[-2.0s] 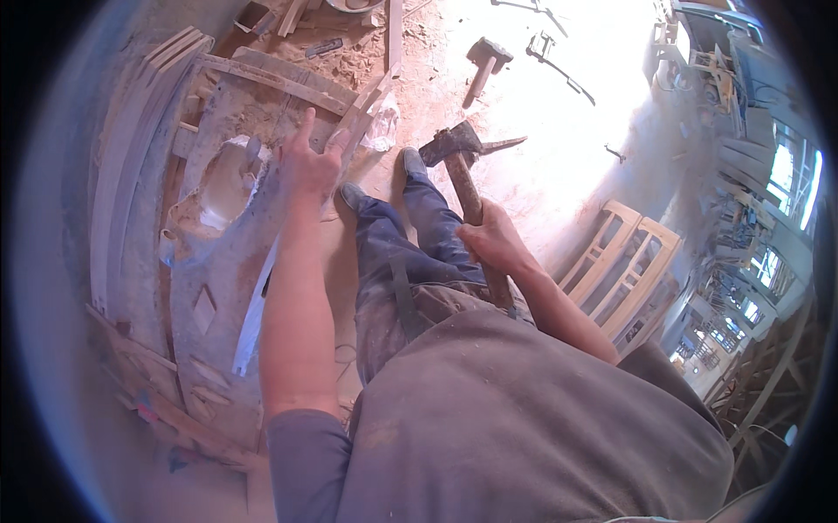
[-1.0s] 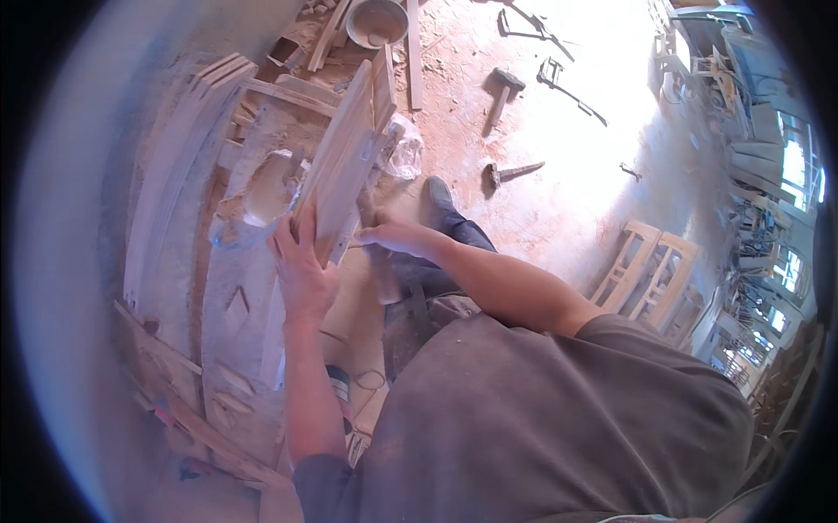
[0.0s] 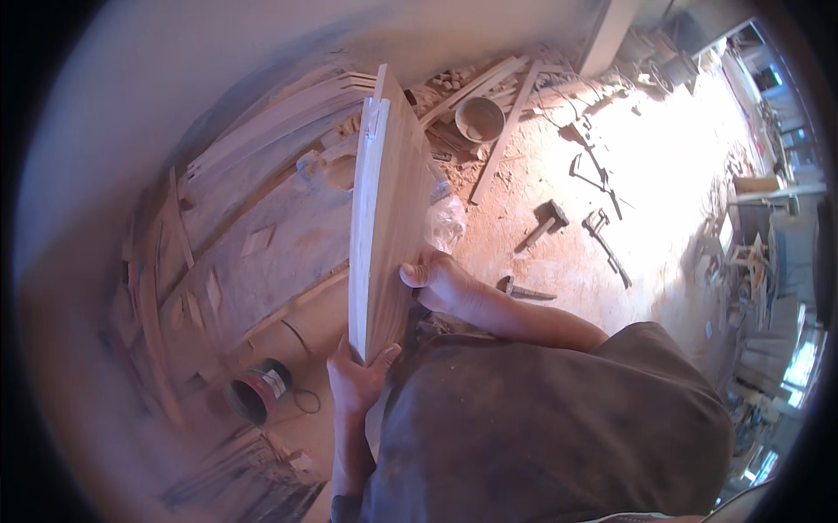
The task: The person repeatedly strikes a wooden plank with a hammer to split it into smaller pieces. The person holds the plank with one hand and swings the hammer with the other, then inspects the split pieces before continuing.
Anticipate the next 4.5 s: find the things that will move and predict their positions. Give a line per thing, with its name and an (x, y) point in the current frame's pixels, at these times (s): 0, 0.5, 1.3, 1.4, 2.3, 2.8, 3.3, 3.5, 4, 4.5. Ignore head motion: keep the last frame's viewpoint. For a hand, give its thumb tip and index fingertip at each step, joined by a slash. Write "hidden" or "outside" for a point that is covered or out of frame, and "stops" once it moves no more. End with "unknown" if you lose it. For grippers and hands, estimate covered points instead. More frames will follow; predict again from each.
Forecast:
wooden panel with slotted rails: (384, 222) (327, 244) (284, 331) (277, 332) (166, 281) (255, 329) (273, 308) (280, 302) (277, 294) (298, 281)
left hand: (395, 348)/(368, 335) (356, 372)/(331, 369) (269, 381)/(256, 373) (266, 373)/(236, 359) (219, 326)/(192, 318) (225, 328)/(232, 324) (246, 311)/(256, 321) (246, 326)/(230, 330) (266, 306)/(260, 292) (298, 288)/(289, 273)
right hand: (405, 268)/(374, 256) (336, 307)/(316, 295) (266, 230)/(270, 220) (278, 206)/(277, 198) (213, 324)/(186, 292) (278, 307)/(264, 300) (291, 287)/(278, 275) (352, 239)/(354, 222) (379, 193)/(370, 185) (357, 185)/(351, 180)

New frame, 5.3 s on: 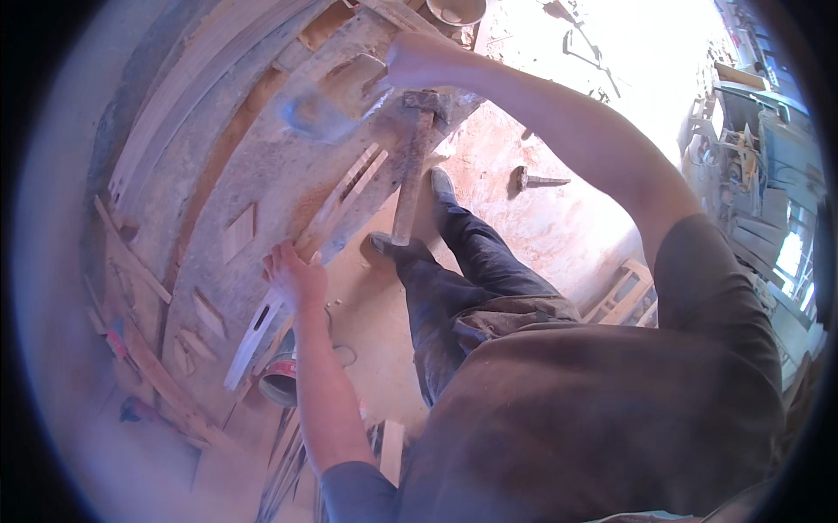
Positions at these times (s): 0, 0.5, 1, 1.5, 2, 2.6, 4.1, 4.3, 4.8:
thin glue spreader stick: (376, 61) (421, 109) (385, 161) (377, 159) (374, 166) (362, 160) hidden hidden (387, 94)
right hand: (393, 85)/(398, 82) (458, 111)/(459, 120) (411, 148)/(418, 149) (398, 138)/(406, 135) (400, 154)/(405, 156) (393, 138)/(368, 142) (379, 97)/(367, 100) (383, 80)/(375, 82) (427, 85)/(409, 90)

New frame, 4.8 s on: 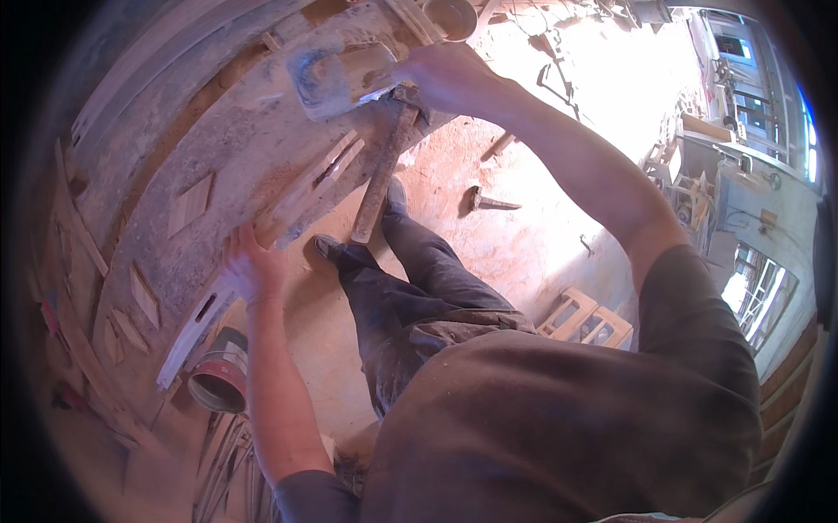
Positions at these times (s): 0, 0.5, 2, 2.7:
wooden panel with slotted rails: (266, 238) (258, 237) (250, 231) (252, 261)
thin glue spreader stick: (382, 81) (357, 140) (389, 102) hidden
left hand: (260, 243)/(254, 232) (256, 245)/(248, 227) (255, 239)/(240, 221) (244, 231)/(216, 206)
right hand: (422, 81)/(403, 83) (395, 132)/(370, 130) (429, 116)/(409, 99) (407, 161)/(429, 146)

